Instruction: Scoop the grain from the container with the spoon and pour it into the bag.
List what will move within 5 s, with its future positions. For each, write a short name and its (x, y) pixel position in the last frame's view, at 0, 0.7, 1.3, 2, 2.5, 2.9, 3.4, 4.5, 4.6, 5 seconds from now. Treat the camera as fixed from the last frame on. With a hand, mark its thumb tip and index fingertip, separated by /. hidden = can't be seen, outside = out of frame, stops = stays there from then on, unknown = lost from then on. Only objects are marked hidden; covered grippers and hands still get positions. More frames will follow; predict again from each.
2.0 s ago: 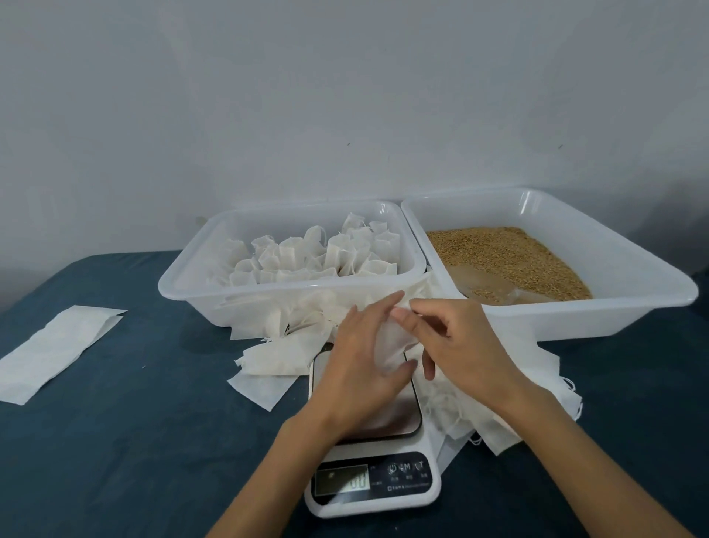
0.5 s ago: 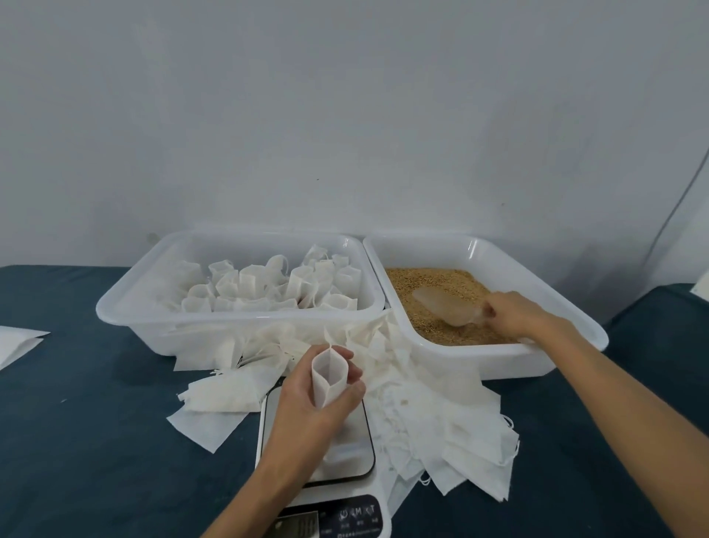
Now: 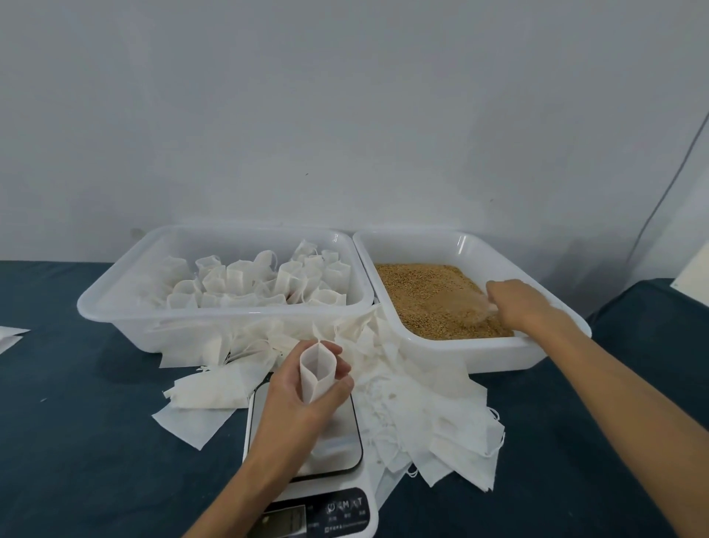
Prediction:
clear plastic scoop: (462, 307) (430, 309) (378, 331) (366, 326) stops
left hand: (351, 380)/(343, 357) (348, 379)/(339, 354) (352, 380)/(343, 359) (354, 376)/(343, 354) (352, 375)/(341, 353) (350, 377)/(337, 350) (352, 378)/(334, 347) stops
right hand: (509, 308)/(496, 300) (461, 315)/(456, 307) (417, 323)/(400, 314) (422, 298)/(391, 278) (419, 301)/(396, 282) (419, 298)/(391, 281) (424, 303)/(398, 291) (417, 303)/(393, 286) stops

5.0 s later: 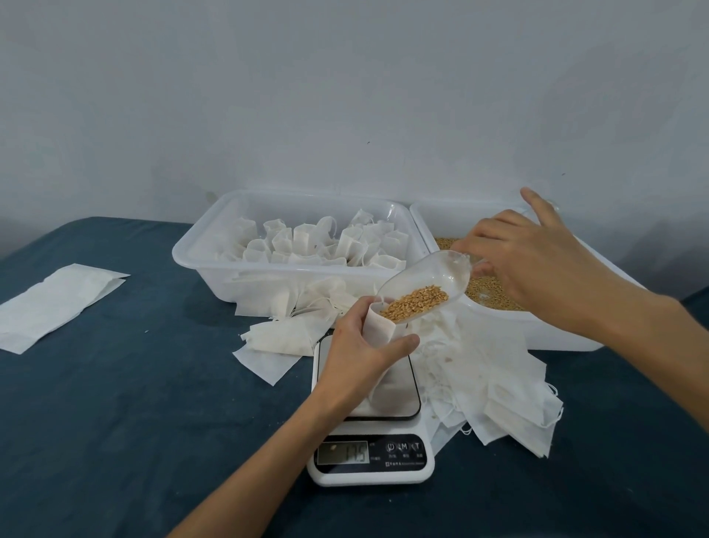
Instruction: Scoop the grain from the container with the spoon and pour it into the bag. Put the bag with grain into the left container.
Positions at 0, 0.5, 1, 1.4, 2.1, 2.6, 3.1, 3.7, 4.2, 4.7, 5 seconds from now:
white drawstring filter bag: (379, 329) (378, 330) (377, 330) (378, 330) (378, 333) (379, 335) (374, 334) (348, 222) (328, 240) stops
clear plastic scoop: (428, 286) (427, 286) (426, 286) (426, 287) (464, 251) (493, 295) stops
left hand: (417, 339)/(398, 304) (416, 337)/(397, 303) (416, 334)/(397, 301) (417, 336)/(397, 300) (414, 334)/(395, 303) (412, 335)/(395, 305) (402, 334)/(391, 301) (351, 197)/(359, 203) (333, 233)/(331, 229) (324, 263)/(328, 267) (289, 346)/(288, 315)
right hand: (489, 270)/(461, 252) (491, 269)/(460, 253) (489, 270)/(459, 252) (489, 271)/(461, 253) (497, 266)/(490, 255) (520, 307)/(519, 299) (417, 296)/(416, 306) (426, 298)/(422, 310) stops

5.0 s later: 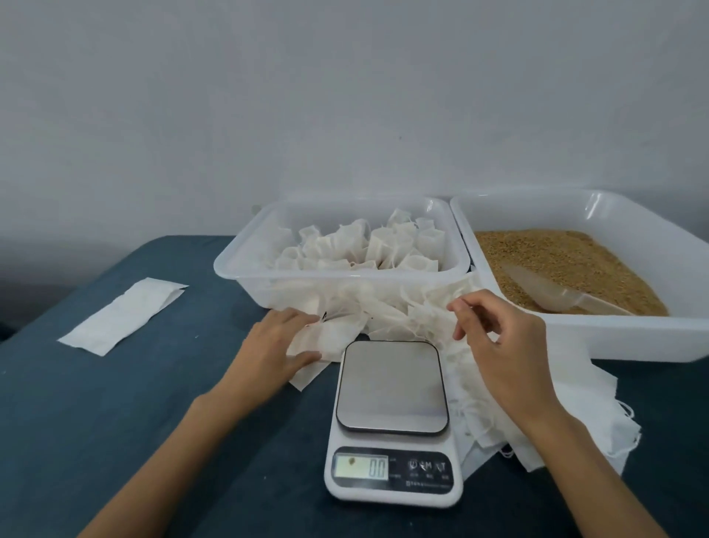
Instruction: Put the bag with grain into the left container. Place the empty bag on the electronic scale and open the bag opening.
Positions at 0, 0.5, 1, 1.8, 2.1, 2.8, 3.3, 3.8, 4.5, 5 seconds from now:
white drawstring filter bag: (325, 337) (325, 336) (302, 296) (421, 319) (419, 343) (422, 336) (439, 314) (424, 316) stops
left hand: (318, 352)/(318, 321) (307, 344)/(302, 341) (302, 297)/(289, 291) (409, 313)/(400, 298) (436, 333)/(424, 333) (414, 315)/(419, 326) (424, 321)/(424, 320) (407, 321)/(412, 304) (410, 316)/(418, 300) (404, 311)/(413, 297)
right hand: (456, 303)/(448, 312) (454, 304)/(450, 315) (448, 306)/(442, 314) (440, 311)/(456, 338) (436, 318)/(431, 337) (439, 324)/(427, 322) (459, 302)/(453, 296) (451, 309)/(457, 310) (449, 306)/(448, 323) (454, 304)/(456, 335)

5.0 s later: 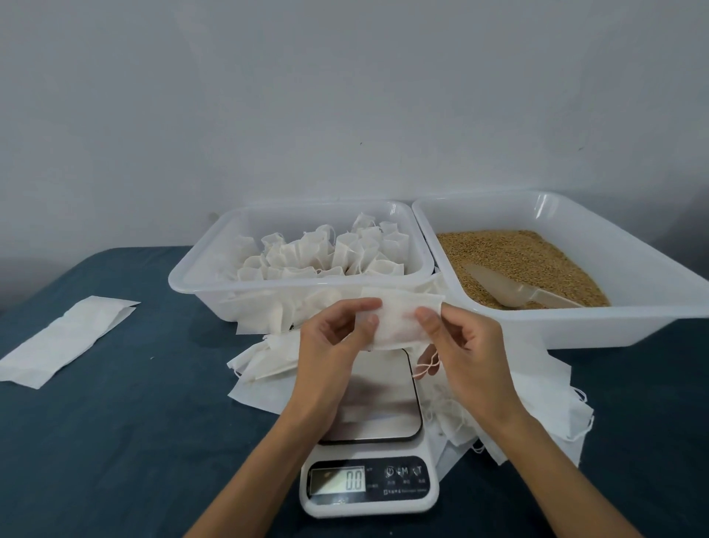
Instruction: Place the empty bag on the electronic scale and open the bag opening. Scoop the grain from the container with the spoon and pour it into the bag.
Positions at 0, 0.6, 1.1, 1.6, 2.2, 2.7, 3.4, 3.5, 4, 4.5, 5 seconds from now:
white drawstring filter bag: (399, 319) (393, 324) (388, 342) (384, 341) (372, 339) (372, 337) (372, 339) (373, 340) (370, 338) (372, 343) (368, 337)
clear plastic scoop: (506, 287) (506, 287) (506, 287) (506, 287) (505, 288) (556, 278) (509, 284) (504, 283) (452, 280) (433, 295) (416, 292)
left hand: (373, 316)/(381, 302) (351, 313)/(365, 299) (404, 353)/(404, 305) (404, 355)/(405, 326) (403, 344)/(396, 318) (405, 344)/(396, 317) (405, 348)/(398, 318) (405, 348)/(398, 318) (404, 345)/(394, 317) (402, 351)/(391, 327) (399, 351)/(388, 321)
right hand: (422, 307)/(425, 337) (420, 309)/(426, 346) (389, 285)/(410, 337) (459, 222)/(453, 251) (530, 311)/(543, 302) (612, 263)/(596, 258) (546, 295)/(537, 283) (543, 292)/(533, 280) (490, 288)/(478, 273) (478, 295)/(458, 279) (462, 286)/(441, 268)

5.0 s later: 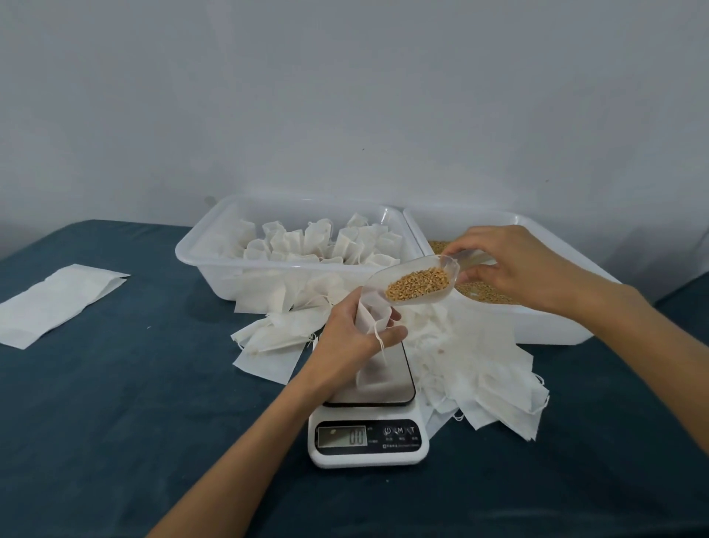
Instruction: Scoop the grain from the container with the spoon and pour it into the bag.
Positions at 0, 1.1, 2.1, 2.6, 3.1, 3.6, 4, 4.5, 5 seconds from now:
left hand: (401, 330)/(392, 303) (404, 325)/(393, 299) (401, 325)/(387, 293) stops
right hand: (457, 278)/(441, 261) (465, 267)/(447, 248) (466, 265)/(448, 246) (467, 265)/(447, 244) (465, 262)/(447, 244) (464, 258)/(445, 241) stops

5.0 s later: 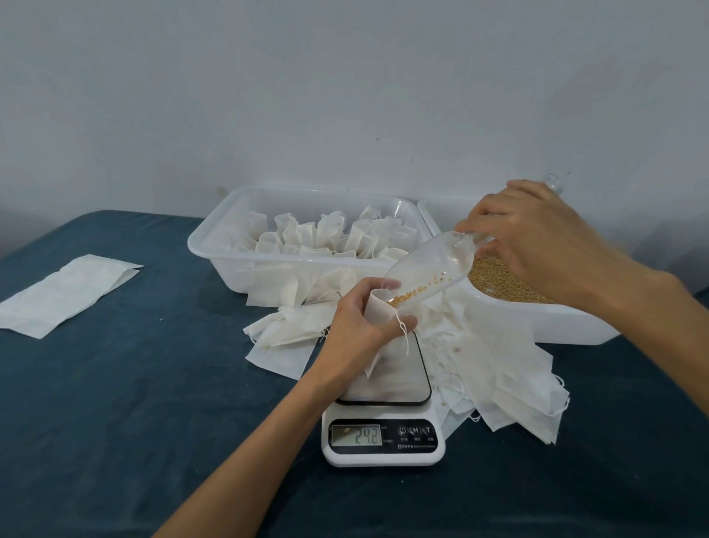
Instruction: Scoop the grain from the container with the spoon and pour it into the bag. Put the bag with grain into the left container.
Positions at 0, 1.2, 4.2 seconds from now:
clear plastic scoop: (430, 268) (498, 269) (496, 286)
right hand: (487, 250)/(463, 231) (538, 286)/(545, 284) unknown

